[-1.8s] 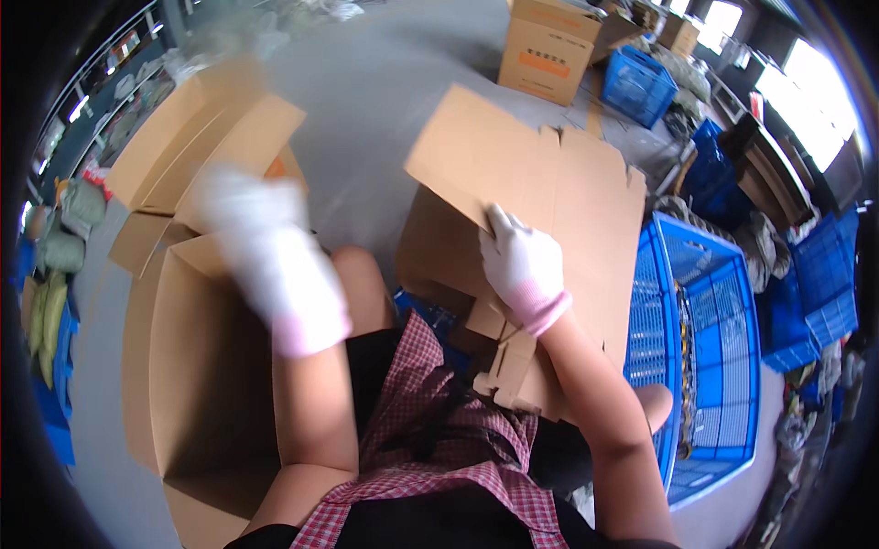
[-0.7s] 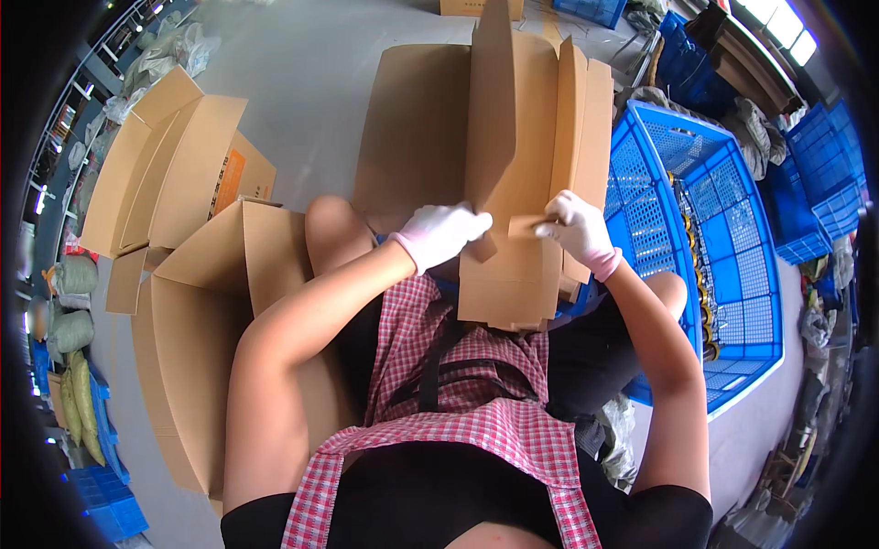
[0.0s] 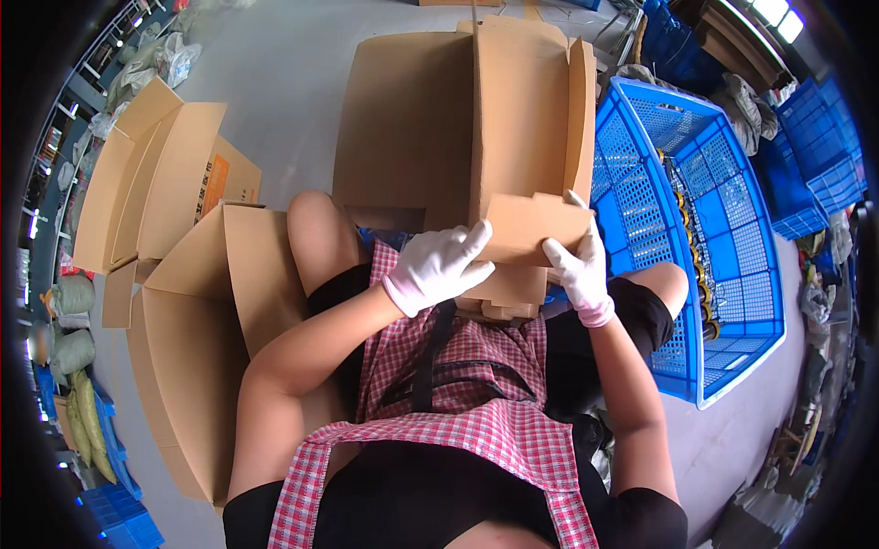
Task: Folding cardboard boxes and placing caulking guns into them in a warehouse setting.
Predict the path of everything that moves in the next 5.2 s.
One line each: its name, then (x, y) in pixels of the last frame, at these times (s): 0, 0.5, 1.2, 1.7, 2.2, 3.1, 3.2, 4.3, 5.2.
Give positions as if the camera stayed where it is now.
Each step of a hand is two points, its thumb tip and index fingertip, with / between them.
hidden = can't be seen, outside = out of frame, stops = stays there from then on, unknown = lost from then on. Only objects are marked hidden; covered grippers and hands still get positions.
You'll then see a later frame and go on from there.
brown folding cardboard box: (522, 144) (520, 135) (428, 154) (530, 144) (524, 158) (523, 133) (523, 132) (493, 115) (580, 125)
olive caulking gun with yellow caps: hidden hidden hidden hidden hidden hidden hidden (664, 356) (570, 126)
left hand: (486, 266)/(500, 219) (488, 249)/(469, 235) (213, 112)/(227, 71) (426, 205)/(452, 177) (446, 206)/(442, 200) (499, 237)/(521, 220) (498, 237)/(517, 217) (464, 225)/(462, 201) (555, 161)/(578, 78)
right hand: (543, 244)/(571, 196) (508, 257)/(514, 239) (586, 149)/(583, 136) (595, 214)/(603, 182) (583, 277)/(567, 221) (552, 198)/(576, 178) (551, 199)/(576, 177) (665, 343)/(663, 348) (519, 231)/(559, 158)

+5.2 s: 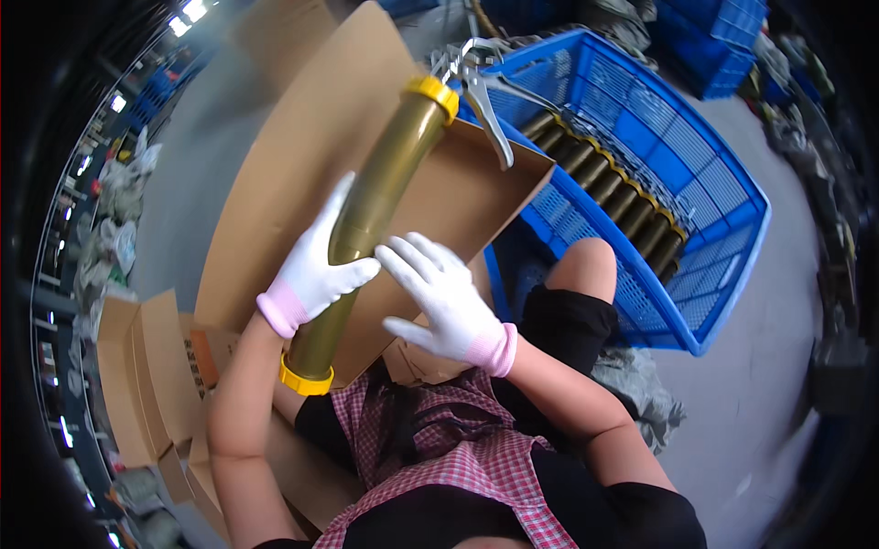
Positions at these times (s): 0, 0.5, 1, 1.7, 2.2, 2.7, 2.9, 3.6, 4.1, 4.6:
brown folding cardboard box: (378, 213) (371, 215) (345, 201) (367, 201) (353, 212) (350, 205) stops
olive caulking gun with yellow caps: (364, 226) (369, 237) (344, 223) stops
olive caulking gun with yellow caps: hidden hidden (647, 279) (699, 266) (611, 201) (395, 240) (390, 258) (397, 269) (396, 270) (394, 285)
left hand: (375, 261)/(350, 172) (369, 267)/(361, 220) (353, 310)/(362, 274) (376, 314)/(373, 303) (370, 276)/(380, 273) (429, 241)/(430, 223) (426, 263)/(421, 243) (429, 278)/(417, 249) (430, 278)/(421, 242) (424, 266)/(412, 256)
right hand: (393, 325)/(383, 250) (417, 332)/(423, 321) (655, 246)/(673, 249) (692, 244)/(702, 254) (582, 224)/(576, 191) (544, 152)/(521, 136) (576, 117)/(536, 122) (526, 130)/(507, 148) (521, 136)/(510, 164) (487, 167)/(495, 174)

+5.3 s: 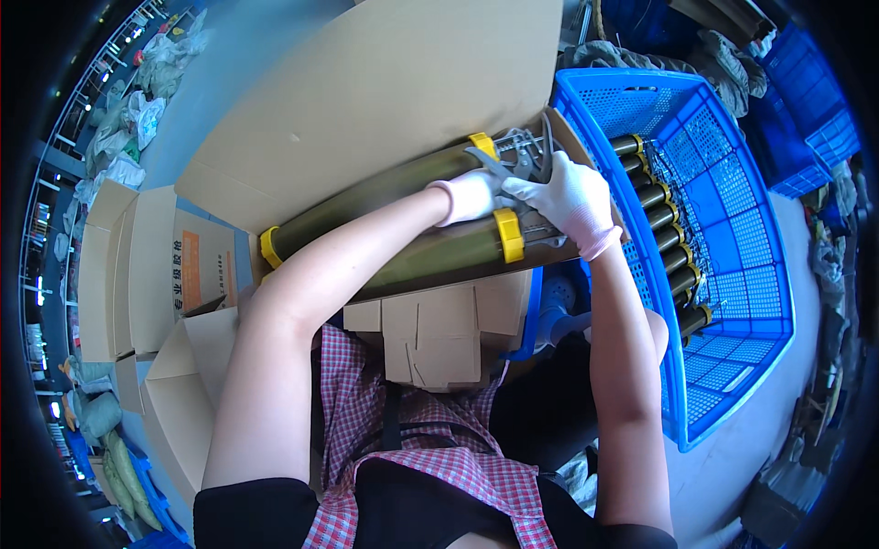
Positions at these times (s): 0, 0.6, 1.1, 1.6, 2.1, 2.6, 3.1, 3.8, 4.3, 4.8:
brown folding cardboard box: (398, 172) (398, 172) (398, 172) (367, 192) (390, 174) stops
olive caulking gun with yellow caps: (385, 187) (385, 187) (385, 187) (352, 205) (370, 185) stops
olive caulking gun with yellow caps: (419, 258) (415, 273) (393, 269) (411, 275) (403, 271) (414, 272) (414, 263) (401, 239) stops
left hand: (508, 206)/(511, 201) (544, 234)/(543, 211) (524, 171)/(526, 154) (519, 162)/(525, 154) (471, 217)/(465, 220) (493, 219)/(488, 221) (483, 210)/(476, 204) (372, 285)/(388, 254) (407, 319)/(420, 302) (547, 396)/(566, 396)
right hand: (506, 185)/(554, 179) (559, 189)/(566, 198) (560, 141)/(546, 121) (560, 117)/(551, 108) (497, 171)/(547, 163) (502, 184)/(564, 130) (494, 180)/(547, 137) (556, 425)/(566, 422) (551, 420)/(559, 412) (538, 436)/(542, 435)

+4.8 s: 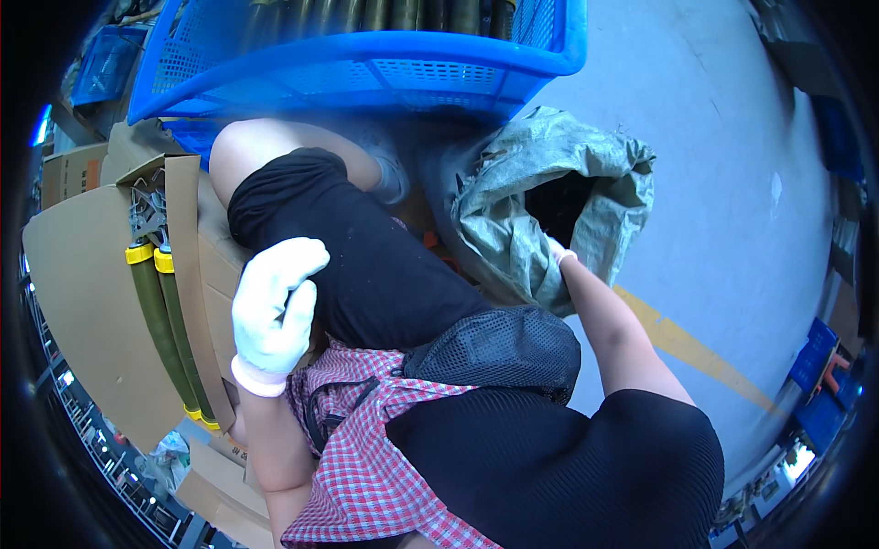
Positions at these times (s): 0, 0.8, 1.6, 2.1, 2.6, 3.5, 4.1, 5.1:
brown folding cardboard box: (137, 302) (137, 302) (137, 302) (159, 313) (200, 292) (203, 289) (209, 293) (404, 428)
black plastic nozzles: hidden (405, 275) (297, 221) (181, 295) hidden hidden hidden hidden
black plastic nozzles: hidden hidden (246, 250) (178, 267) hidden hidden hidden hidden
left hand: (301, 283)/(313, 258) (437, 317)/(401, 242) (260, 322)/(223, 300) (105, 366)/(97, 368) (231, 426)/(211, 415) (245, 410)/(236, 419) (138, 270)/(142, 234) (359, 462)/(359, 451)
right hand: (533, 225)/(539, 219) (565, 198)/(571, 196) (229, 276)/(212, 267) (153, 227)/(135, 215) (174, 183)/(159, 147) (230, 260)/(176, 264) (207, 288)/(178, 293) (356, 504)/(346, 510)

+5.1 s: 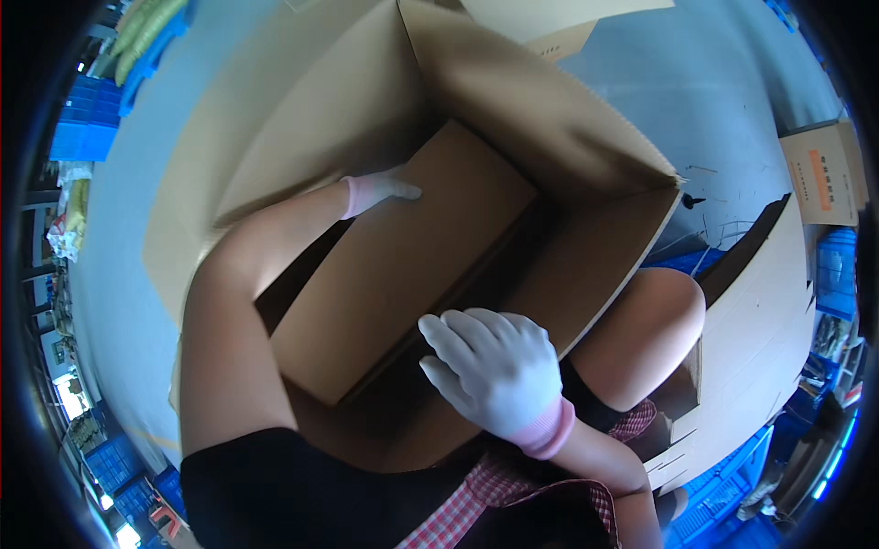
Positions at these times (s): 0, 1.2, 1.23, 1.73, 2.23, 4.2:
brown folding cardboard box: (405, 261) (422, 204) (432, 198) hidden hidden hidden
brown folding cardboard box: (749, 343) (749, 343) (746, 353) (752, 361) (731, 367) (722, 331)
left hand: (418, 197)/(419, 176) (442, 223)/(447, 195) (447, 217)/(448, 191) (746, 385)/(751, 353) (701, 422)/(733, 401) (724, 312)/(753, 291)
right hand: (439, 358)/(437, 323) (679, 333)/(738, 319) (681, 346)/(735, 334) (741, 430)/(749, 421) (718, 427)/(724, 412) (757, 449)/(756, 437)

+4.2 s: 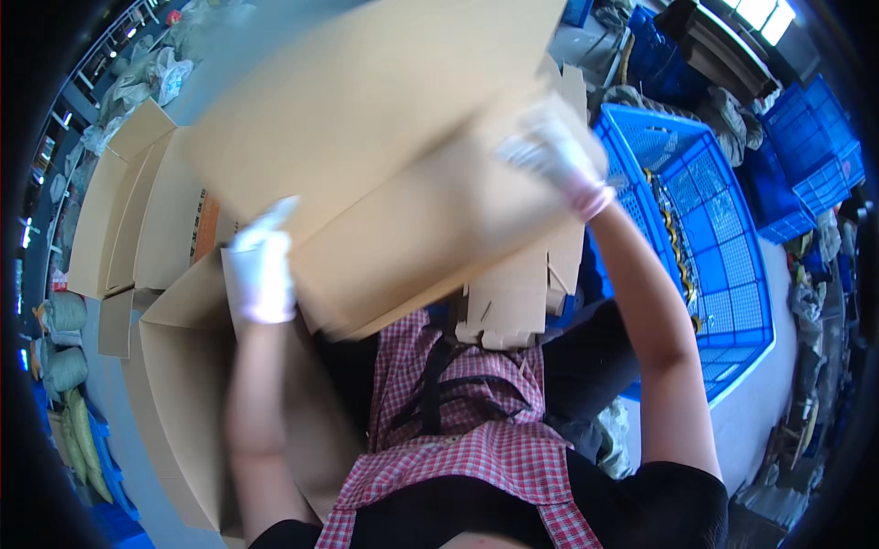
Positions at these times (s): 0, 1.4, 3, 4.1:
brown folding cardboard box: (405, 185) (519, 172) (517, 160) (504, 149)
olive caulking gun with yellow caps: hidden hidden (648, 348) (465, 188)
left hand: (275, 238)/(279, 201) (426, 278)/(436, 254) (527, 278)/(542, 236) (495, 206)/(493, 173)
right hand: (512, 146)/(500, 148) (554, 265)/(554, 243) (660, 326)/(676, 332) (522, 278)/(527, 239)

